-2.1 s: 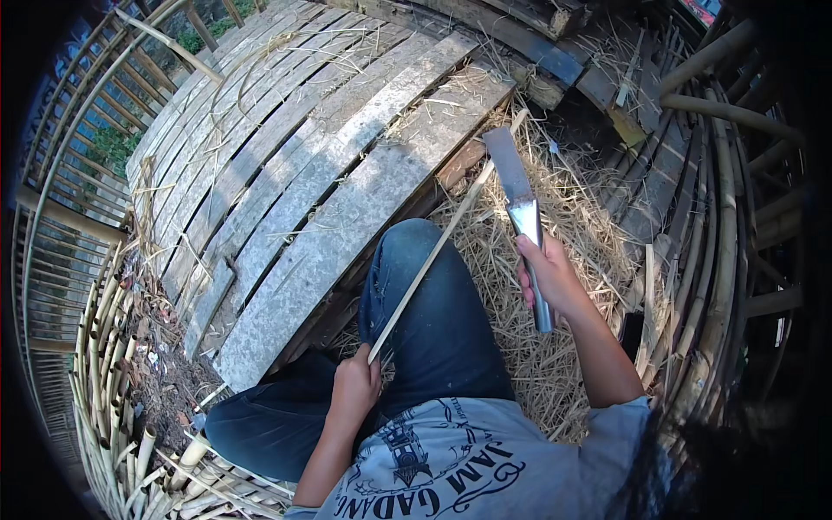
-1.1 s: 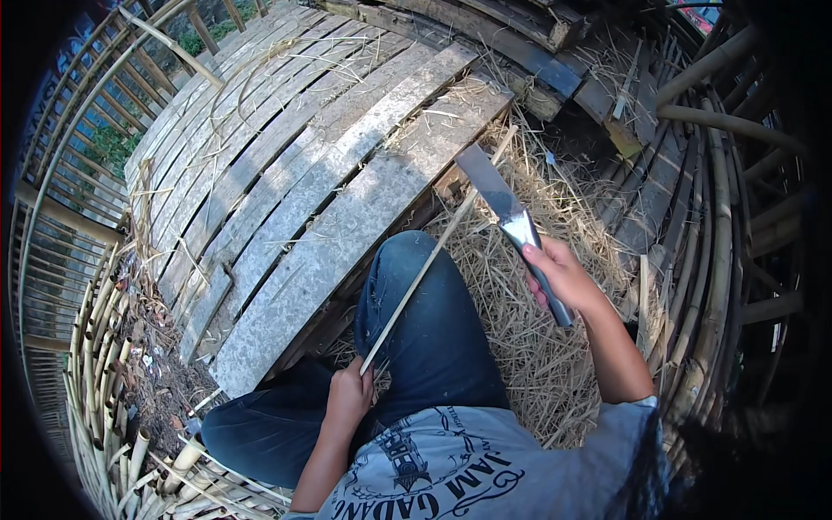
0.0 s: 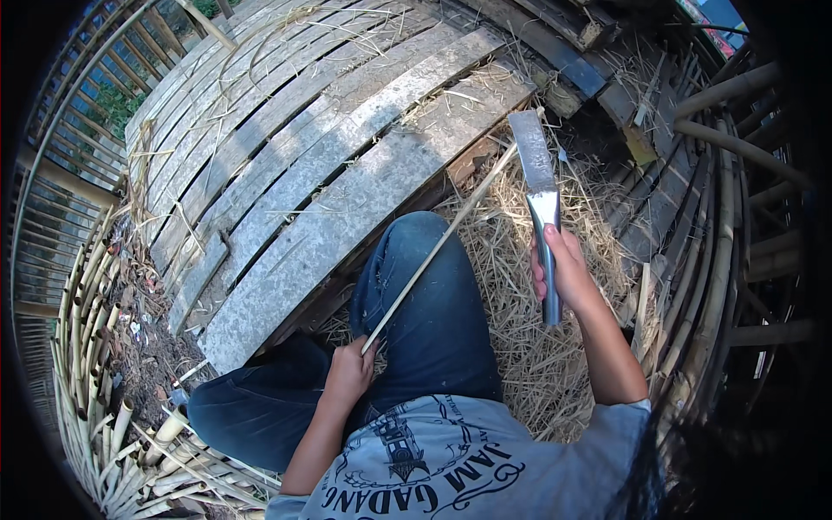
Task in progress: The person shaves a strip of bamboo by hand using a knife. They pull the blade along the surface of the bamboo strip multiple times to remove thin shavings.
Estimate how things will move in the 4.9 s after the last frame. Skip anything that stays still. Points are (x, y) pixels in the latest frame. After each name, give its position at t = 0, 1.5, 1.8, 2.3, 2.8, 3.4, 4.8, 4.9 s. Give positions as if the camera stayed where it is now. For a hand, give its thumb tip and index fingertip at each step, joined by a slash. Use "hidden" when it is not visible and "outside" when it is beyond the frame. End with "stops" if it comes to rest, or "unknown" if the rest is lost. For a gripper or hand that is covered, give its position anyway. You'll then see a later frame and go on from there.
metal-handled knife: (542, 205) (453, 299) (476, 276) (442, 300) (445, 274) (435, 304) (442, 301) (463, 277)
left hand: (376, 343)/(369, 353) (377, 342)/(371, 354) (373, 345)/(369, 354) (377, 347)/(370, 356) (370, 341)/(365, 353) (369, 339)/(362, 351) (366, 331)/(360, 338) (367, 333)/(359, 340)
right hand: (533, 237)/(524, 248) (473, 324)/(486, 318) (479, 307)/(487, 305) (456, 331)/(467, 323) (449, 310)/(462, 309) (442, 335)/(458, 333) (450, 331)/(463, 328) (462, 310)/(473, 311)

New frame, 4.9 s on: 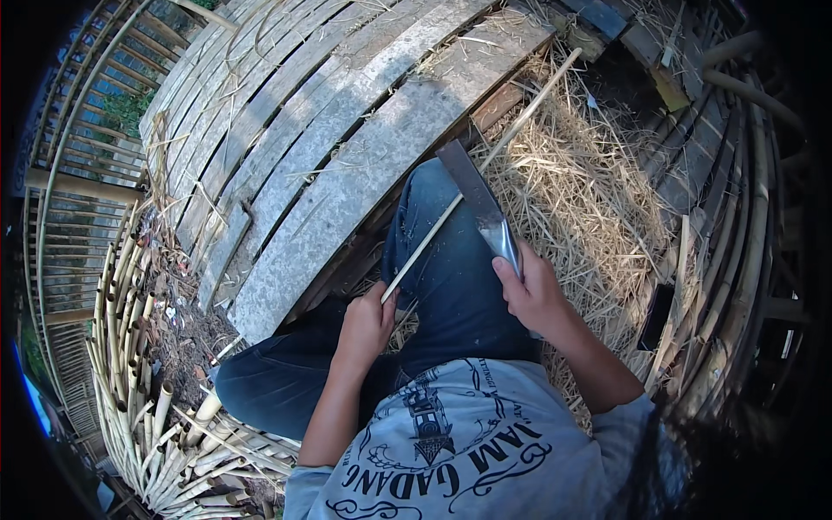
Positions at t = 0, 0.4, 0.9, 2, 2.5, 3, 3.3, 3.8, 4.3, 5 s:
metal-handled knife: (491, 226) (461, 269) (475, 241) (453, 276) (462, 271) (465, 263) (466, 275) (484, 251) (484, 249) (489, 241)
bamboo strip: (476, 178) (480, 182) (481, 182) (475, 180) (483, 184) (483, 184) (485, 186) (482, 188) (467, 192) (449, 207)
left hand: (394, 292)/(387, 301) (399, 293)/(392, 301) (400, 293)/(396, 300) (400, 294)/(394, 303) (402, 295)/(396, 302) (403, 296)/(396, 303) (408, 297)/(401, 304) (407, 298)/(401, 306) (419, 303)/(412, 328) (404, 292)/(389, 326)
right hand: (492, 262)/(504, 263) (472, 303)/(488, 297) (484, 277)/(499, 279) (470, 310)/(485, 300) (474, 304)/(486, 301) (477, 298)/(490, 300) (478, 305)/(492, 302) (482, 285)/(488, 285) (483, 281)/(484, 278) (492, 274)/(496, 282)

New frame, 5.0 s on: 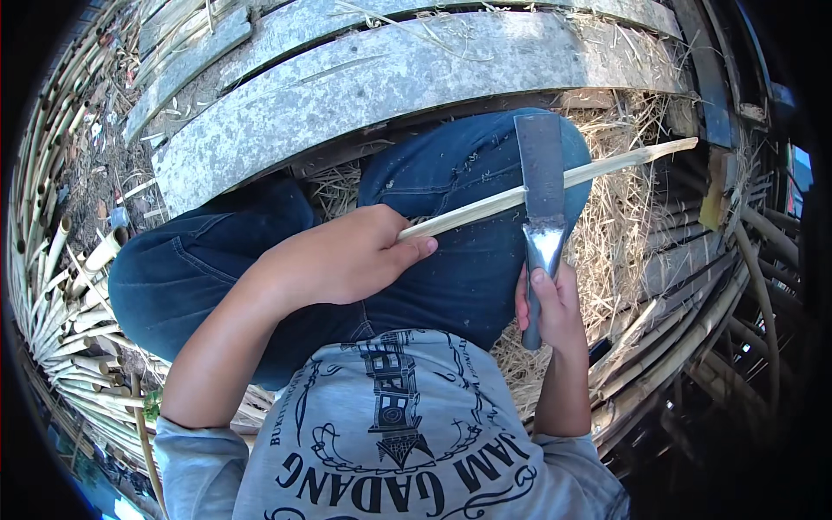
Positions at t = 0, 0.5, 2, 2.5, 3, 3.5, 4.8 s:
metal-handled knife: (543, 230) (550, 227) (536, 232) (537, 240) (545, 241) (534, 242) (527, 250)
bamboo strip: (556, 182) (550, 178) (530, 167) (539, 166) stops
left hand: (438, 242)/(387, 271) (444, 244)/(400, 268) (406, 273)/(375, 248) (413, 276)/(384, 252) (415, 277)/(387, 251) stops
right hand: (531, 267)/(522, 273) (543, 266)/(525, 276) (522, 266)/(511, 275) (522, 279)/(512, 287) (537, 279)/(525, 287) (524, 280)/(513, 287) (517, 288)/(511, 288)

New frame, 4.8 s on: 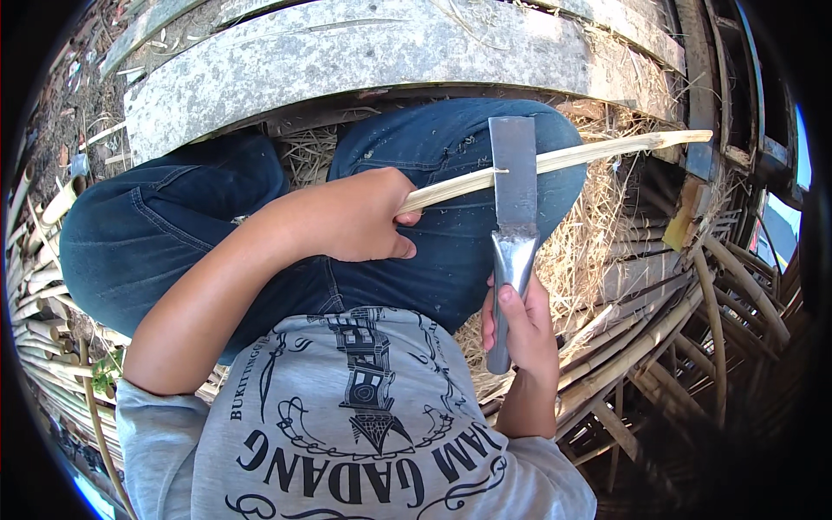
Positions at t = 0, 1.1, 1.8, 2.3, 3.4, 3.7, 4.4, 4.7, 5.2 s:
metal-handled knife: (515, 240) (515, 245) (498, 244) (510, 237) (496, 248) (513, 237) (496, 254) (496, 244) (556, 247)
bamboo strip: (549, 161) (545, 159) (543, 153) (544, 156) (542, 161) (543, 162) (540, 173) (540, 174) (547, 183)
left hand: (406, 254)/(380, 221) (408, 250)/(381, 216) (405, 249)/(382, 224) (413, 251)/(389, 223) (404, 255)/(378, 220) (413, 258)/(393, 228) (407, 260)/(378, 222) (412, 259)/(382, 223) (416, 270)/(390, 242)
right hand: (502, 277)/(492, 276) (507, 283)/(488, 284) (487, 282)/(475, 283) (498, 272)/(489, 274) (495, 287)/(477, 290) (492, 273)/(486, 271) (501, 292)/(477, 301) (481, 280)/(476, 287) (553, 277)/(517, 277)

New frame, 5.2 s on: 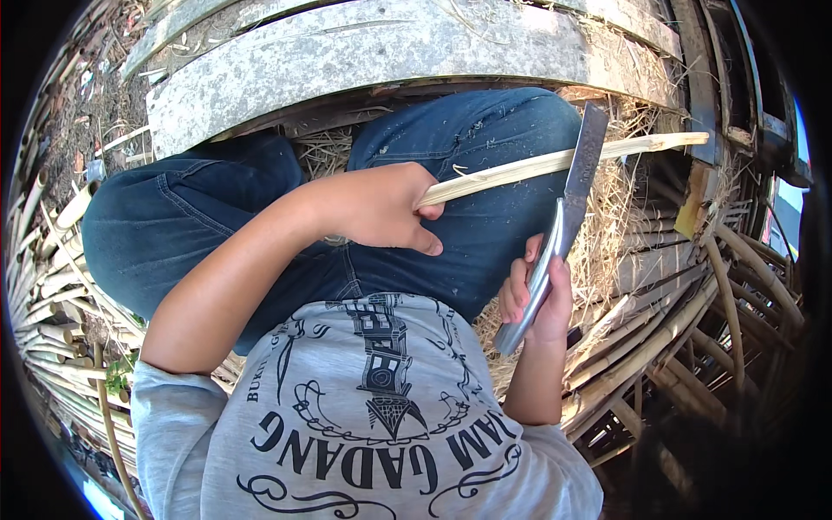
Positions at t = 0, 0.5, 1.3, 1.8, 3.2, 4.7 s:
metal-handled knife: (566, 224) (558, 172) (545, 162) (697, 224) (540, 216) (593, 190)
bamboo strip: (551, 162) (500, 100) (412, 196) (522, 115) (482, 205) (465, 213)
left hand: (434, 252)/(408, 225) (464, 330)/(467, 310) (409, 226)/(379, 173) (512, 156)/(469, 142) (457, 234)/(442, 222) (429, 245)/(418, 234)
right hand: (564, 252)/(530, 256) (478, 222)/(507, 200) (513, 264)/(523, 207) (679, 242)/(678, 240) (563, 247)/(576, 235) (599, 218)/(607, 219)

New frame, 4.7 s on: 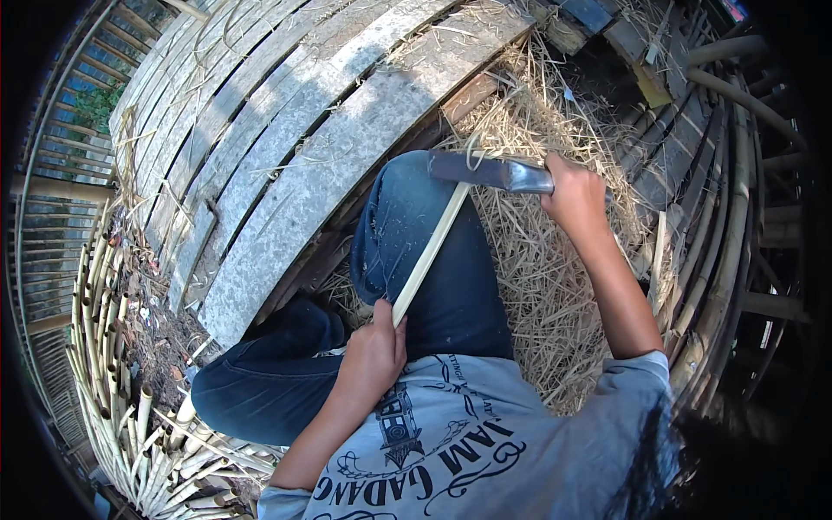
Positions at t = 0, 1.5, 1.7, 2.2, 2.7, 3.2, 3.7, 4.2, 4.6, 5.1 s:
metal-handled knife: (514, 175) (450, 254) (448, 248) (449, 248) (445, 247) (445, 240) (447, 256) (443, 238) (455, 244) (450, 239)
bamboo strip: (413, 283) (418, 256) (410, 266) (401, 286) (383, 268) (374, 295) (370, 309) (376, 301) (375, 310) (387, 301)
left hand: (401, 322)/(387, 320) (407, 268)/(408, 299) (399, 278)/(400, 309) (383, 307)/(385, 337) (379, 277)/(378, 311) (366, 314)/(365, 346) (359, 330)/(361, 362) (367, 323)/(366, 354) (361, 341)/(363, 369) (372, 329)/(372, 356)
right hand: (541, 191)/(545, 186) (444, 275)/(479, 258) (441, 274)/(482, 260) (444, 272)/(484, 260) (438, 270)/(482, 260) (439, 265)/(482, 258) (442, 281)/(483, 260) (439, 261)/(482, 255) (447, 267)/(486, 259) (440, 262)/(481, 256)

